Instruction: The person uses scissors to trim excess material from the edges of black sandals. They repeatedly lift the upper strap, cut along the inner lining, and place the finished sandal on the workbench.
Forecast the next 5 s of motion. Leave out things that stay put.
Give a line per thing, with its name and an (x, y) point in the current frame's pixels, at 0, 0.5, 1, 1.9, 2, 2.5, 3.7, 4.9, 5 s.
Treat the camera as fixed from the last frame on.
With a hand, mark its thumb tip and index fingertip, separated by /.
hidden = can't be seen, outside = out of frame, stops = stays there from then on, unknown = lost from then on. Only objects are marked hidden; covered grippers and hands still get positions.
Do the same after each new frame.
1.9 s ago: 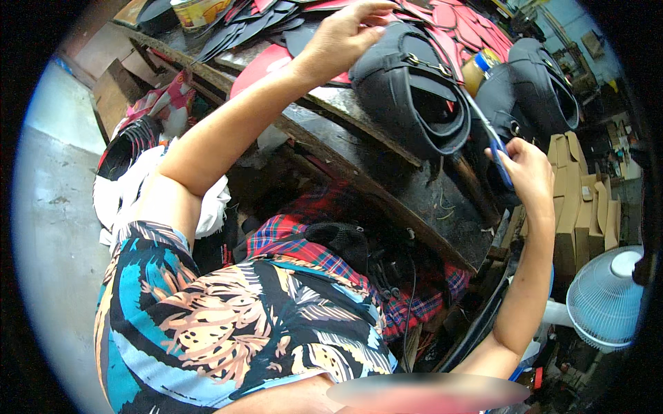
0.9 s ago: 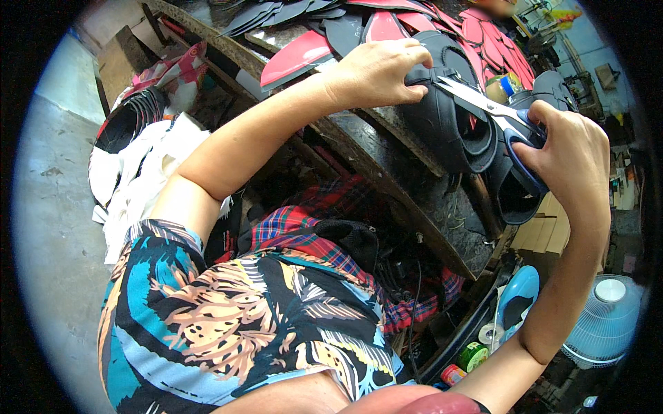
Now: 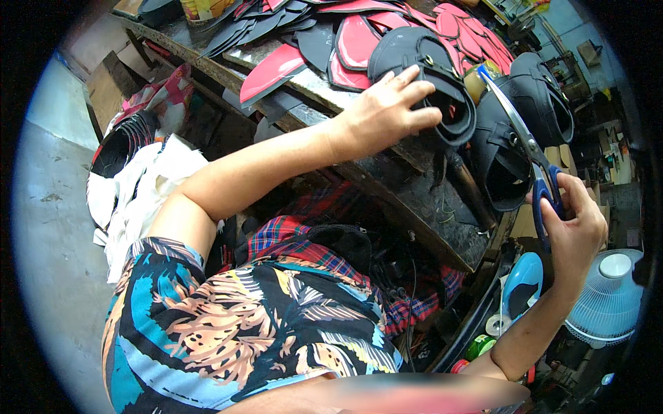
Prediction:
blue-handled scissors: (532, 150) (581, 193) (538, 189) (502, 169) (501, 166) (500, 181) (484, 187) (509, 208) (503, 201)
black buckled sandal upper: (425, 83) (498, 36) (438, 105) (442, 147) (443, 147) (438, 144) (470, 115) (472, 116) (476, 114)
left hand: (413, 128)/(438, 115) (444, 35)/outside (396, 27)/(406, 40) (450, 114)/(456, 115) (458, 116)/(462, 114) (461, 100)/(466, 94) (420, 108)/(426, 104) (447, 125)/(450, 121) (448, 118)/(449, 112)
right hand: (541, 198)/(559, 178) (564, 228)/(580, 209) (528, 228)/(542, 206) (515, 207)/(531, 192) (512, 205)/(528, 191) (506, 217)/(522, 211) (483, 209)/(498, 207) (505, 238)/(518, 229) (499, 232)/(514, 224)

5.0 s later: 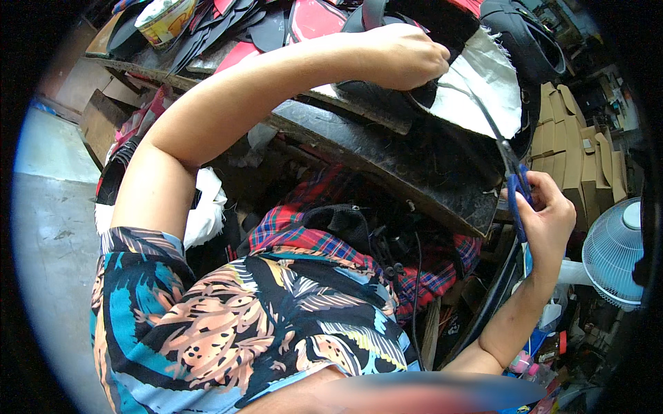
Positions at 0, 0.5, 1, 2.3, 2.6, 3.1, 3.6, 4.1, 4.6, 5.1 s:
blue-handled scissors: (507, 153) (465, 122) (532, 149) (595, 61) (519, 101) (478, 118) (480, 137) (461, 122) (477, 146) (471, 150)
black buckled sandal upper: (458, 64) (454, 60) (469, 50) (524, 34) stops
black buckled sandal upper: (367, 12) (367, 12) (367, 12) (367, 12) (380, 68) (379, 82) (364, 98) (364, 100) (373, 100) (372, 103)
left hand: (426, 73)/(427, 67) (428, 64)/(429, 58) (438, 52)/(442, 43) (497, 0)/outside (399, 66)/(409, 50) (397, 77)/(399, 61) (402, 79)/(418, 83) (411, 68)/(410, 63) (383, 107)/(388, 98) (387, 104)/(390, 96)
right hand: (508, 189)/(523, 178) (484, 151)/(501, 140) (513, 163)/(511, 160) (584, 74)/(585, 75) (520, 135)/(525, 121) (494, 151)/(506, 146) (501, 175)/(511, 164) (475, 158)/(492, 154) (483, 179)/(498, 175) (483, 193)/(500, 174)

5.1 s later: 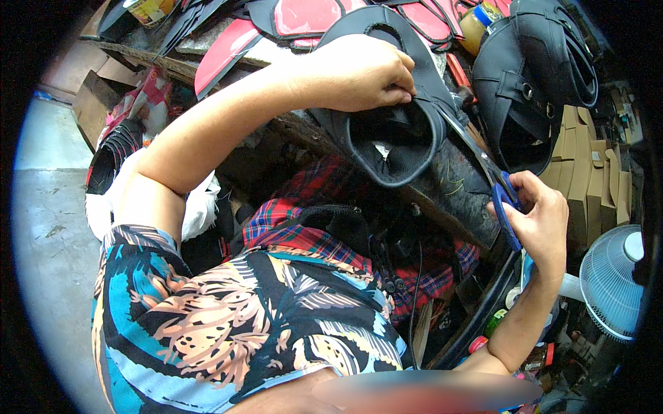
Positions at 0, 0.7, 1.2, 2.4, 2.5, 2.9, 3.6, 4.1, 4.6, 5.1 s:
blue-handled scissors: (484, 158) (482, 120) (450, 90) (429, 90) (422, 90) (528, 80) (493, 144) (485, 154) (486, 149) (486, 146)
black buckled sandal upper: (388, 103) (386, 102) (390, 94) (396, 97) (395, 97) (400, 91) (412, 94) (402, 107) stops
left hand: (400, 100)/(404, 91) (398, 39)/(409, 9) (329, 78)/(335, 63) (340, 81)/(338, 71) (338, 74)/(337, 64) (361, 144)/(383, 113) (393, 21)/(380, 13) (418, 98)/(426, 87) (428, 78)/(433, 74) (431, 86)/(443, 80)
right hand: (492, 204)/(510, 186) (500, 155)/(516, 147) (500, 136)/(507, 97) (497, 124)/(496, 82) (491, 124)/(492, 88) (553, 133)/(559, 105) (502, 190)/(519, 172) (494, 191)/(513, 178) (495, 188)/(515, 173) (495, 183)/(514, 169)

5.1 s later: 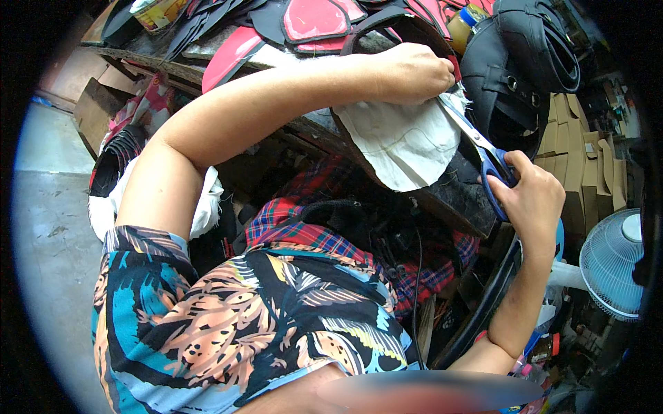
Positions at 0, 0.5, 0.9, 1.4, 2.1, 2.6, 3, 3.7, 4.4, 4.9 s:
blue-handled scissors: (480, 140) (484, 145) (480, 148) (486, 150) (473, 141) (444, 130) (437, 128) (428, 127) (487, 159) (566, 160)
black buckled sandal upper: (399, 107) (396, 106) (399, 108) (403, 108) (395, 106) (392, 108) (396, 108) (401, 113) (407, 115) (530, 50)
left hand: (425, 84)/(436, 78) (431, 99)/(425, 82) (420, 94)/(419, 87) (420, 102)/(424, 78) (361, 54)/(381, 46) (354, 88)/(352, 82) (364, 76)/(360, 67) (370, 69)/(361, 61) (336, 125)/(377, 113) unknown
right hand: (491, 175)/(508, 161) (493, 179)/(510, 169) (493, 184)/(511, 169) (496, 185)/(514, 175) (488, 189)/(506, 168) (468, 169)/(482, 146) (458, 169)/(476, 147) (447, 169)/(467, 153) (494, 191)/(502, 186) (540, 177)/(541, 166)

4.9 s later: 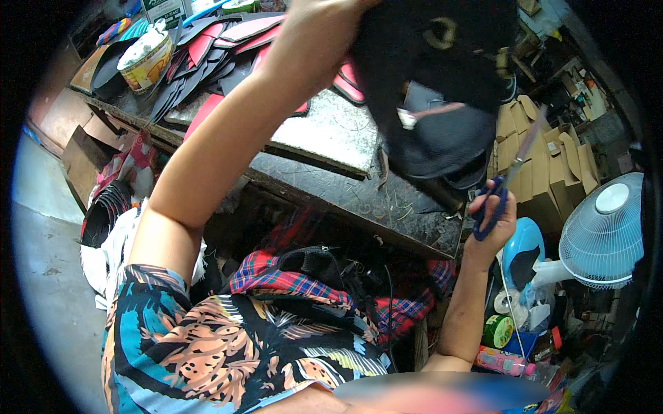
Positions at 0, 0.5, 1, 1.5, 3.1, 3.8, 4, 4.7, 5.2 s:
blue-handled scissors: (515, 166) (546, 105) (512, 58) (495, 80) (347, 114) (436, 85) (512, 100) (458, 92) (493, 133)
black buckled sandal upper: (435, 83) (474, 56) (470, 69) (463, 60) stops
stack of black sandal uppers: (105, 212) (105, 212) (105, 212) (105, 212) (93, 215) (171, 80) (309, 69) (322, 79) (347, 94)
left hand: outside (453, 15)/(445, 16) (480, 53)/(487, 49) (402, 96)/(405, 82) (97, 209)/(93, 217) (185, 106)/(177, 90) (285, 117)/(305, 92) (367, 112)/(356, 108) (386, 149)/(384, 110)
right hand: (491, 189)/(492, 179) (525, 118)/(530, 118) (493, 65)/(501, 71) (482, 94)/(487, 81) (355, 133)/(367, 119) (429, 101)/(430, 91) (479, 105)/(482, 99) (448, 114)/(453, 114) (477, 167)/(451, 143)

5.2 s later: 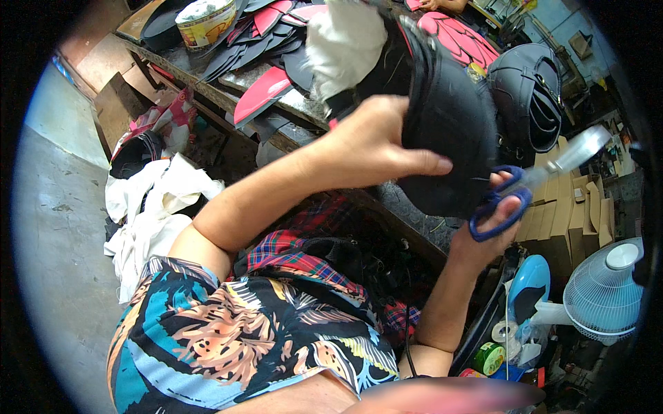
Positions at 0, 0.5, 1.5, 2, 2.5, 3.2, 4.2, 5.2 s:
blue-handled scissors: (539, 174) (497, 182) (494, 177) (505, 186) (478, 242) (448, 244) (458, 251) (454, 233)
stack of black sandal uppers: (420, 103) (353, 63) (351, 70) (341, 85) stops
black buckled sandal upper: hidden hidden hidden (404, 165) (417, 171) (393, 181) (413, 177) (392, 176)
left hand: (448, 167)/(450, 128) (277, 46)/(296, 33) (320, 85)/(297, 59) (395, 228)/(394, 214) (397, 204)/(418, 172) (454, 168)/(452, 163) (418, 153)/(438, 142) (401, 316)/(426, 276)
right hand: (520, 203)/(498, 173) (476, 202)/(477, 192) (473, 197)/(475, 189) (476, 216)/(485, 207) (462, 269)/(476, 260) (432, 274)/(453, 266) (441, 288)/(459, 276) (448, 265)/(452, 262)

